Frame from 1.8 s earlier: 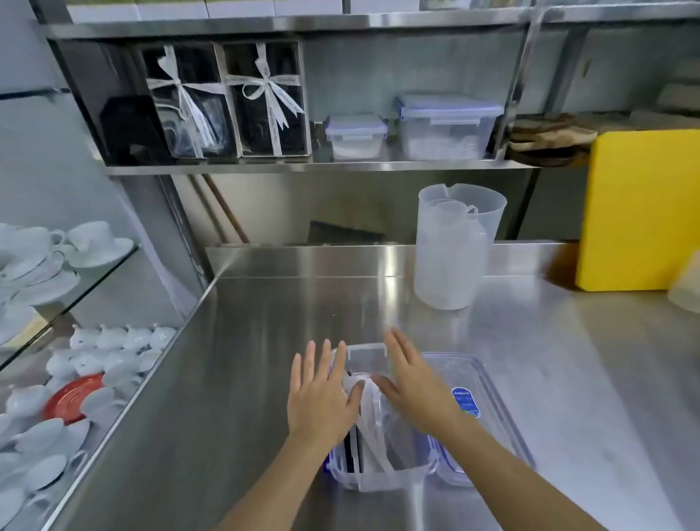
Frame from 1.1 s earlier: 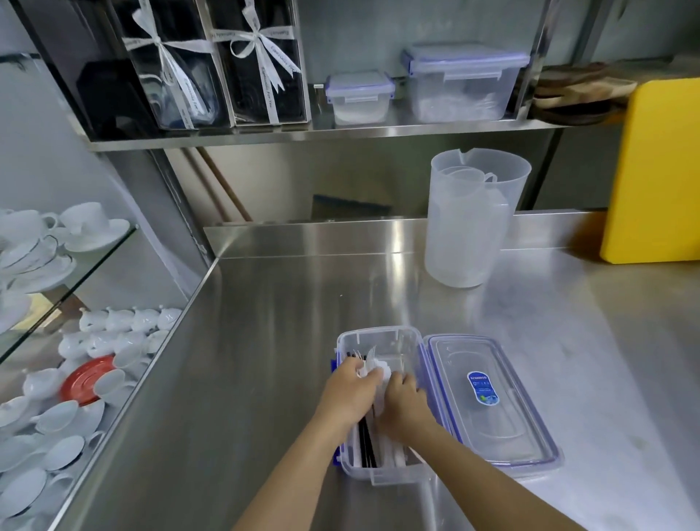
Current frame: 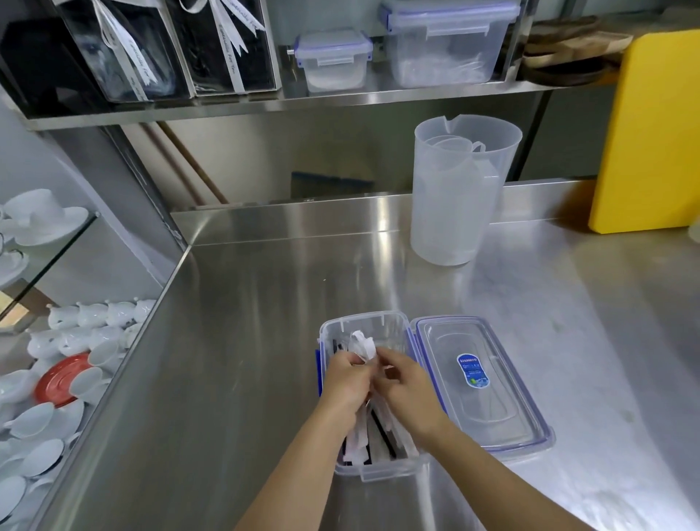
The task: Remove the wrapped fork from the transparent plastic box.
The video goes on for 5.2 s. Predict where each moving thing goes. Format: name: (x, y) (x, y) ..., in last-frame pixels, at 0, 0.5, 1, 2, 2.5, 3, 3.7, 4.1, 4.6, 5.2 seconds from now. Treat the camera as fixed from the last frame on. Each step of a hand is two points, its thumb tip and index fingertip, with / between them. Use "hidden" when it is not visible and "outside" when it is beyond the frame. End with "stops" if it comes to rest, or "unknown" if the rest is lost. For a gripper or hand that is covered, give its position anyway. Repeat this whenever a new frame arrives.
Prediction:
bunch of clear plastic forks: hidden (365, 366) (338, 318) (443, 341) (436, 350) (406, 352) (390, 357) (383, 357) (381, 361) (349, 364)
bunch of white paper-wrapped straws: (366, 396) (368, 406) (368, 406) (371, 407) (371, 403) (377, 408) stops
left hand: (380, 356)/(377, 363) (359, 352)/(371, 355) (318, 305)/(327, 310) (385, 363)/(363, 360) (382, 355)/(364, 366) (401, 346)/(415, 358) (362, 346)/(378, 363) (363, 345)/(371, 356) (372, 348)/(382, 358) (351, 342)/(365, 354)
right hand: (374, 369)/(359, 359) (377, 367)/(365, 360) (392, 360)/(381, 346) (446, 305)/(439, 326) (412, 320)/(425, 336) (395, 321)/(384, 323) (382, 337)/(384, 351) (383, 333)/(381, 347) (374, 348)/(371, 349) (388, 325)/(381, 349)

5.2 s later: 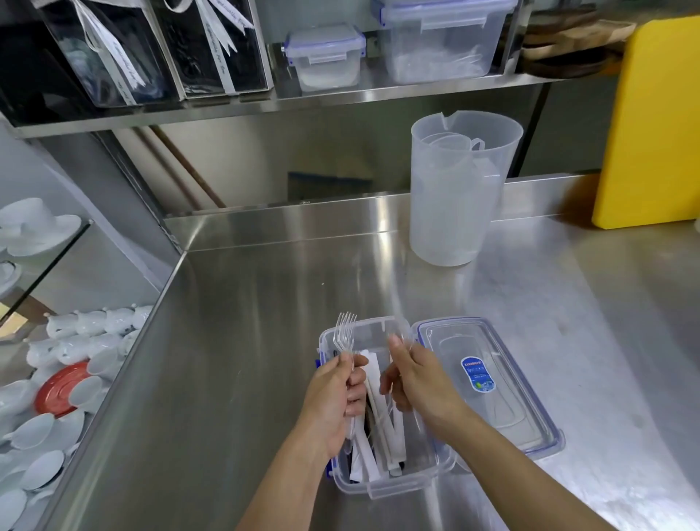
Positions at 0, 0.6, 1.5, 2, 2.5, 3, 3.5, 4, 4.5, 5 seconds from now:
bunch of clear plastic forks: (348, 374) (368, 384) (336, 371) (309, 376) (322, 345) (351, 378) (356, 388) (341, 395) (336, 399) (325, 395)
left hand: (350, 351)/(365, 364) (379, 367)/(391, 377) (341, 336)/(345, 358) (307, 337)/(316, 358) (327, 315)/(344, 330) (369, 344)/(365, 365) (369, 354)/(377, 384) (353, 350)/(354, 382) (342, 356)/(345, 386) (337, 353)/(344, 385)
right hand: (387, 334)/(381, 359) (373, 343)/(358, 356) (380, 333)/(383, 341) (347, 361)/(359, 370) (362, 315)/(379, 323) (365, 318)/(364, 297) (385, 323)/(391, 333) (381, 323)/(384, 327) (403, 366)/(398, 363) (391, 312)/(396, 320)

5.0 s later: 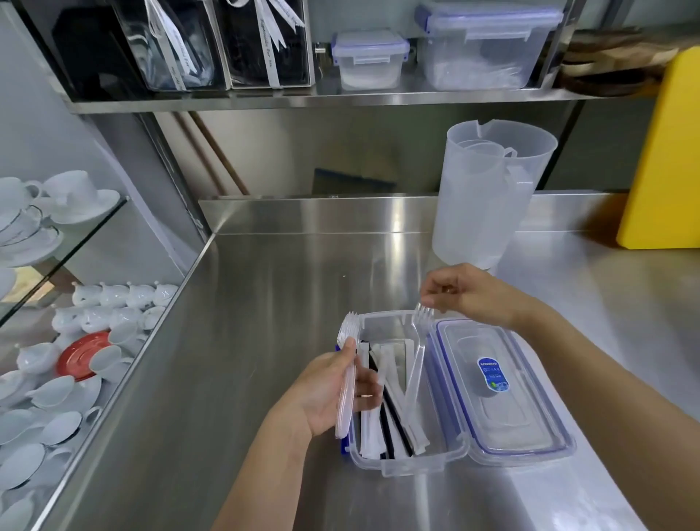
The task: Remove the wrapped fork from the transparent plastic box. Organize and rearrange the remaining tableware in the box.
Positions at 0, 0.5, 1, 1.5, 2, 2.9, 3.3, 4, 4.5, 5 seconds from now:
bunch of clear plastic forks: (347, 374) (367, 383) (352, 382) (327, 386) (321, 385) (325, 387) (326, 387) (327, 387) (326, 391) (328, 394)
left hand: (360, 337)/(366, 367) (374, 344)/(382, 376) (375, 346)/(362, 370) (348, 352)/(329, 377) (341, 353)/(325, 379) (345, 357)/(330, 377) (346, 357)/(332, 378) (347, 358)/(330, 380) (347, 362)/(332, 380) (350, 366)/(336, 383)
right hand: (416, 302)/(421, 309) (380, 327)/(387, 327) (392, 316)/(390, 324) (368, 386)/(371, 394) (366, 387)/(380, 395) (405, 369)/(399, 372) (403, 370)/(399, 359) (397, 366)/(394, 377) (370, 357)/(370, 378) (367, 377)/(379, 381)

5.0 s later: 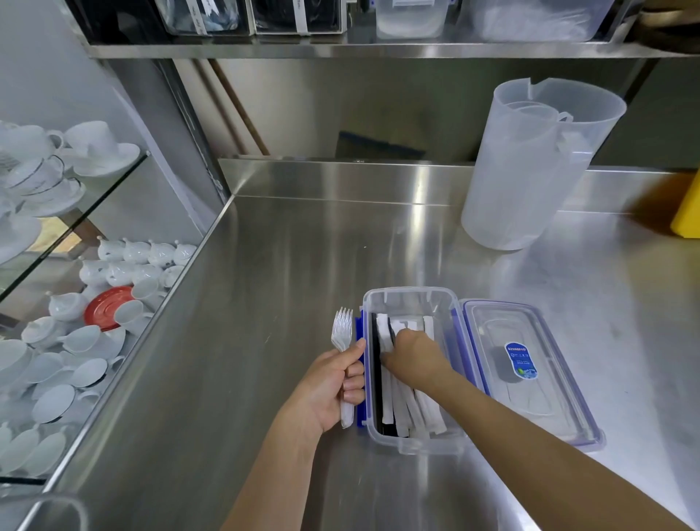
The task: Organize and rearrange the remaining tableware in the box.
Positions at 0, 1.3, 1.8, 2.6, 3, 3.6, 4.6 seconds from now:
bunch of clear plastic forks: (345, 367) (344, 368) (346, 370) (346, 371) (346, 371) (347, 372) (388, 363)
bunch of white paper-wrapped straws: (409, 377) (426, 374) (429, 374) (432, 375) (435, 376) (443, 375) (455, 382)
bunch of black straws: (378, 383) (378, 383) (378, 383) (378, 383) (396, 376) (420, 375) (429, 384)
left hand: (368, 341)/(353, 357) (369, 344)/(358, 356) (369, 345)/(357, 360) (369, 345)/(358, 361) (370, 344)/(358, 362) (369, 343)/(358, 365) (421, 333)/(408, 348)
right hand: (385, 353)/(397, 359) (427, 347)/(425, 351) (407, 357)/(401, 363) (401, 364)/(397, 373) (380, 372)/(382, 335) (403, 409)/(393, 359) (390, 307)/(395, 306)

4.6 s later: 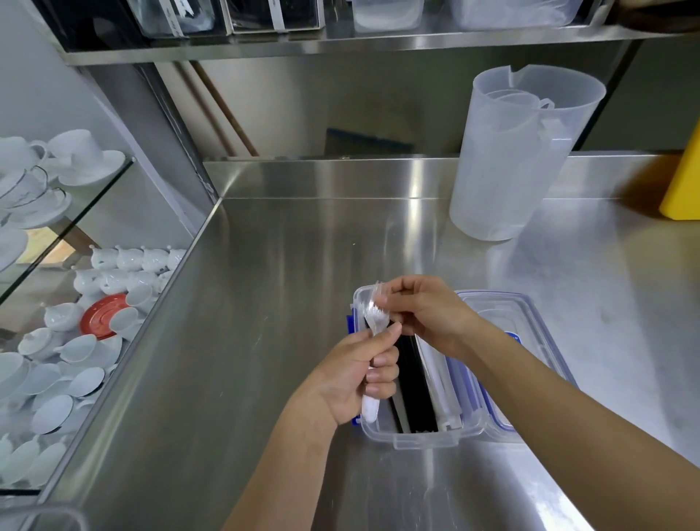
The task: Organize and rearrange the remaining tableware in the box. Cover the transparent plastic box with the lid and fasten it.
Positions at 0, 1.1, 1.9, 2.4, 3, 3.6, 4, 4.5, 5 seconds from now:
bunch of clear plastic forks: (373, 359) (345, 336) (360, 344) (366, 358) (387, 367) (376, 371) (379, 378) stops
left hand: (405, 327)/(392, 343) (365, 318)/(361, 336) (383, 331)/(370, 348) (394, 338)/(377, 354) (347, 307)/(353, 308) (362, 337)/(361, 334) (360, 337)/(361, 334) (357, 337)/(358, 336) (423, 256)/(409, 242)
right hand: (374, 303)/(379, 301) (384, 377)/(390, 364) (380, 293)/(378, 300) (374, 296)/(364, 292) (387, 311)/(381, 310) (378, 322)/(378, 318) (391, 339)/(381, 345) (384, 327)/(380, 337) (527, 319)/(533, 294)

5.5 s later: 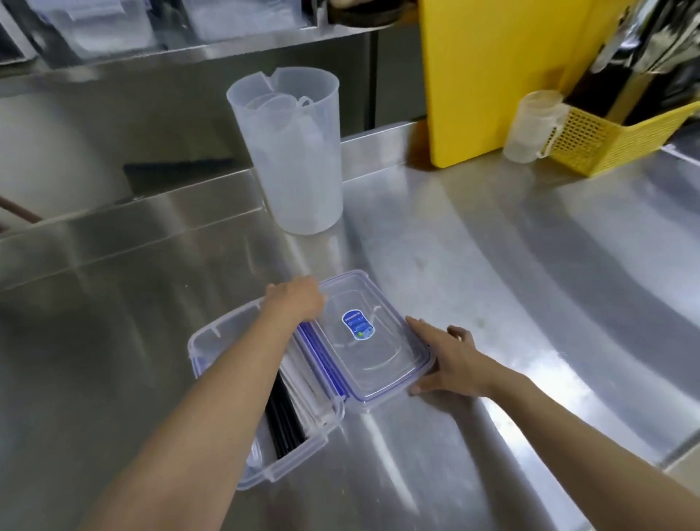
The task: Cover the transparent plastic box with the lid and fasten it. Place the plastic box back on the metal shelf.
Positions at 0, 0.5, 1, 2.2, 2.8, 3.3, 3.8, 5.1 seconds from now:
clear plastic box: (266, 389) (266, 389) (266, 389) (267, 396) (268, 391) (272, 392) (269, 393) (58, 57)
clear lid with blue label: (362, 337) (314, 286) (265, 375) (259, 385) (261, 380) (263, 383) (263, 383) outside
left hand: (321, 292)/(306, 286) (249, 225)/(254, 213) (206, 317)/(210, 307) (204, 362)/(204, 357) (216, 379)/(204, 355) (225, 398)/(233, 403) (217, 400)/(222, 398) outside
right hand: (407, 388)/(403, 313) (358, 354)/(359, 266) (307, 456)/(304, 347) (306, 385)/(313, 347) (297, 374)/(311, 350) (300, 370)/(313, 361) (302, 368)/(313, 361) (112, 85)/(118, 5)

